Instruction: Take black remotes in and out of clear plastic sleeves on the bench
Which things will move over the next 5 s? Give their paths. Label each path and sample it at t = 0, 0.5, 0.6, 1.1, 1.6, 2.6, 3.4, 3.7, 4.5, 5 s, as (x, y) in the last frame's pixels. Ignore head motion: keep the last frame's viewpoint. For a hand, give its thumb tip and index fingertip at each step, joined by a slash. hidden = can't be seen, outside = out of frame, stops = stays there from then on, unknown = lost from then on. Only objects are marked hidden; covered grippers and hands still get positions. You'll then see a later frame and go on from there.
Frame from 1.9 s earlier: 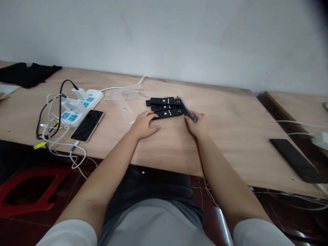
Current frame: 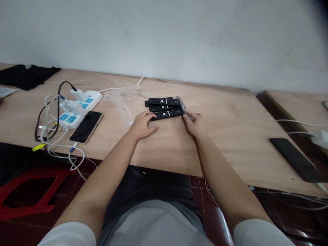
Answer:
black remote in clear plastic sleeve: (185, 109) (185, 109) (185, 110) (185, 110) (185, 110) (185, 110) (185, 110) (184, 110) (180, 112) (179, 113)
black remote: (166, 114) (166, 114) (166, 115) (166, 115) (166, 114) (166, 116) (165, 117) (164, 117) (159, 118) (160, 118)
right hand: (184, 115)/(185, 112) (184, 115)/(185, 112) (184, 115)/(185, 112) (184, 115)/(185, 112) (184, 115)/(185, 112) (184, 116)/(185, 112) (183, 116)/(184, 112) (181, 116)/(184, 113) (174, 122)/(175, 114) (172, 120)/(172, 114)

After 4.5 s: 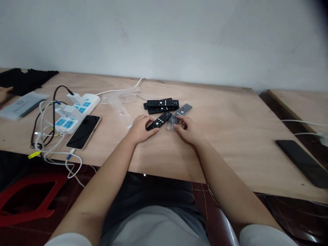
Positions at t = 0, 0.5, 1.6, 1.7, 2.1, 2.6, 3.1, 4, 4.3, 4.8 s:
black remote in clear plastic sleeve: (180, 115) (179, 115) (192, 108) (194, 106) (169, 122) (168, 120) (167, 122) (164, 123) stops
left hand: (159, 129)/(154, 123) (158, 130)/(156, 123) (152, 122)/(150, 119) (151, 121)/(149, 119) (148, 114)/(147, 115) (152, 118)/(150, 116) (151, 118)/(151, 119) (149, 117)/(148, 119) stops
right hand: (174, 125)/(175, 117) (172, 123)/(173, 117) (197, 115)/(200, 112) (200, 114)/(203, 111) (186, 120)/(186, 116) (184, 120)/(184, 116) (184, 120)/(183, 116) (181, 120)/(180, 118) stops

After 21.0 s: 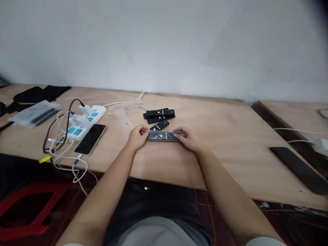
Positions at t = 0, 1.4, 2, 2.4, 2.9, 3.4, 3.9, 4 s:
left hand: (149, 130)/(149, 131) (149, 131)/(149, 132) (149, 131)/(149, 132) (149, 131)/(149, 133) (148, 135)/(148, 136) (151, 137)/(148, 134) (154, 141)/(150, 133) (155, 142)/(151, 134)
right hand: (174, 134)/(174, 132) (175, 135)/(173, 132) (175, 134)/(173, 132) (175, 135)/(173, 132) (174, 137)/(173, 134) (175, 134)/(174, 132) (180, 128)/(180, 127) (181, 128)/(180, 127)

